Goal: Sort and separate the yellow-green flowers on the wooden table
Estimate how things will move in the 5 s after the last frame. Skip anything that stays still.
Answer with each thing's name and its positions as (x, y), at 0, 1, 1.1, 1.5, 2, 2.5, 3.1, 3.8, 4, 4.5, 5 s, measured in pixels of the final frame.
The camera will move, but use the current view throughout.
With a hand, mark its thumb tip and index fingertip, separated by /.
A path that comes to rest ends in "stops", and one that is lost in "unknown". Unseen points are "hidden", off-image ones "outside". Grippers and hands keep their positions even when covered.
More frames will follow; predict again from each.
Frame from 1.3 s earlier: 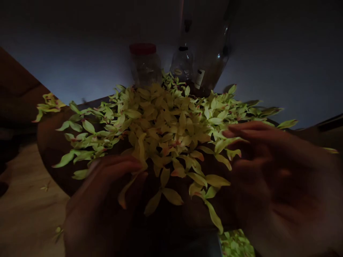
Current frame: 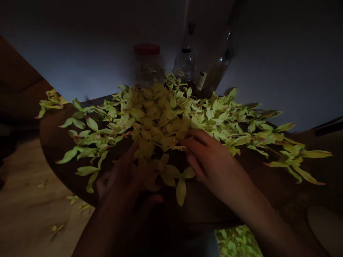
yellow-green flower with curled petals: hidden (224, 182) (215, 196) (220, 191) (222, 191) (221, 192) (221, 192) (222, 192) (224, 191) (226, 58) (211, 91)
small yellow-green flower: hidden hidden hidden hidden hidden (127, 181) (127, 181) (126, 163) (123, 150) (170, 83) (176, 102)
broad-petaled yellow flower: hidden hidden hidden (164, 195) (155, 203) (154, 215) stops
left hand: (151, 186)/(156, 163) (172, 174)/(183, 153) (169, 174)/(180, 155) (167, 182)/(158, 145) (135, 173)/(147, 161) (136, 171)/(139, 165) (128, 165)/(132, 165) (124, 157)/(122, 153) (125, 149)/(123, 150) (173, 88)/(172, 87) (174, 98)/(174, 101)
right hand: (189, 151)/(180, 150) (222, 180)/(212, 172) (218, 195)/(206, 185) (223, 190)/(213, 182) (224, 190)/(216, 181) (223, 190)/(216, 180) (223, 190)/(216, 182) (223, 191)/(215, 181) (226, 191)/(218, 184) (221, 71)/(217, 55) (196, 89)/(188, 93)

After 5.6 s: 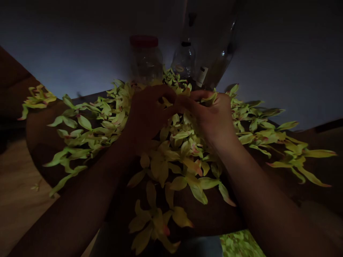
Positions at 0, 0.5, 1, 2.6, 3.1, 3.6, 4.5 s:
yellow-green flower with curled petals: (210, 98) (211, 97) (234, 89) (231, 90) (203, 112) (184, 129) (187, 122)
small yellow-green flower: (181, 94) (176, 95) (158, 78) hidden hidden hidden hidden
left hand: (184, 104)/(177, 102) (178, 97)/(171, 104) (155, 77)/(157, 90) unknown
right hand: (181, 96)/(183, 105) (183, 93)/(196, 108) (211, 77)/(214, 85) (205, 73)/(201, 75) (169, 114)/(162, 112) (160, 139)/(157, 141) (166, 123)/(163, 125)

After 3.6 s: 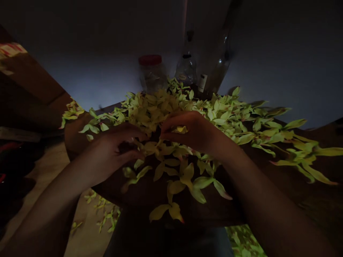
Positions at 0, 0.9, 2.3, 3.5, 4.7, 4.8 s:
yellow-green flower with curled petals: (181, 130) (185, 124) (191, 120) (229, 90) hidden hidden
three-petal yellow-green flower: (135, 177) hidden (142, 167) stops
left hand: (146, 146)/(148, 138) (141, 172)/(136, 164) (166, 117)/(161, 110) (192, 82)/(187, 88) (183, 101)/(190, 98) (182, 99)/(189, 96)
right hand: (162, 138)/(160, 140) (168, 126)/(166, 128) (169, 120)/(166, 121) (199, 89)/(197, 81) (186, 106)/(185, 107) (187, 105)/(184, 104)

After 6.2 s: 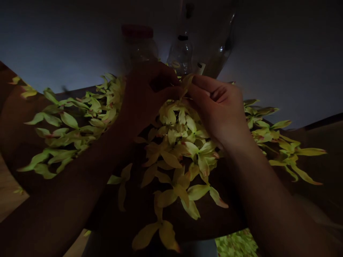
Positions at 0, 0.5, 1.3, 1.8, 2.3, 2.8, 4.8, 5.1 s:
yellow-green flower with curled petals: (186, 83) (192, 78) (200, 86) (205, 89) (225, 82) (194, 78) (214, 84) (196, 78)
left hand: (180, 92)/(177, 85) (187, 89)/(185, 88) (180, 81)/(181, 85) (157, 56)/(160, 70) (154, 61)/(150, 55) (190, 94)/(187, 87) unknown
right hand: (186, 88)/(185, 95) (189, 90)/(185, 93) (199, 91)/(199, 87) (209, 82)/(209, 81) (234, 73)/(235, 74) (192, 80)/(191, 81) (221, 77)/(224, 83) (191, 80)/(193, 89)

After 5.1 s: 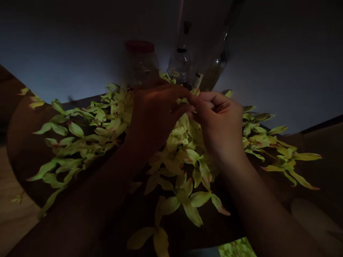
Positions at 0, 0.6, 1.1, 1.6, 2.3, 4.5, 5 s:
yellow-green flower with curled petals: (195, 94) (192, 95) (189, 96) (189, 104) (190, 95) (203, 100) (202, 101)
left hand: (196, 107)/(197, 101) (186, 103)/(191, 98) (183, 100)/(183, 101) (186, 99)/(186, 101) (185, 95)/(183, 96) (141, 71)/(146, 72) (197, 114)/(193, 112)
right hand: (190, 95)/(193, 102) (191, 98)/(191, 103) (188, 99)/(190, 100) (193, 106)/(191, 103) (198, 93)/(196, 96) (211, 90)/(208, 95) (213, 78)/(179, 81)

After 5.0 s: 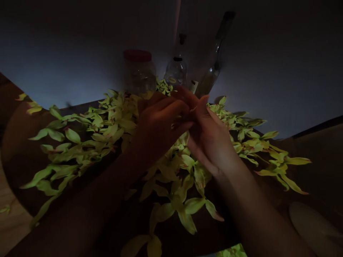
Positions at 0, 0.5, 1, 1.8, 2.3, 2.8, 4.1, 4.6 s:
yellow-green flower with curled petals: (195, 109) (191, 111) (193, 120) (193, 112) (195, 111) (195, 106) (187, 106) (183, 105)
left hand: (190, 121)/(186, 120) (189, 112)/(189, 112) (156, 90)/(153, 82) (189, 120)/(188, 116) (191, 115)/(190, 117) (163, 86)/(163, 94) (181, 109)/(183, 110) (178, 104)/(178, 107)
right hand: (202, 90)/(172, 91) (206, 89)/(173, 88) (208, 92)/(190, 85) (202, 93)/(175, 86) (207, 90)/(176, 86) (191, 99)/(186, 100) (195, 99)/(186, 125) (181, 105)/(178, 120)

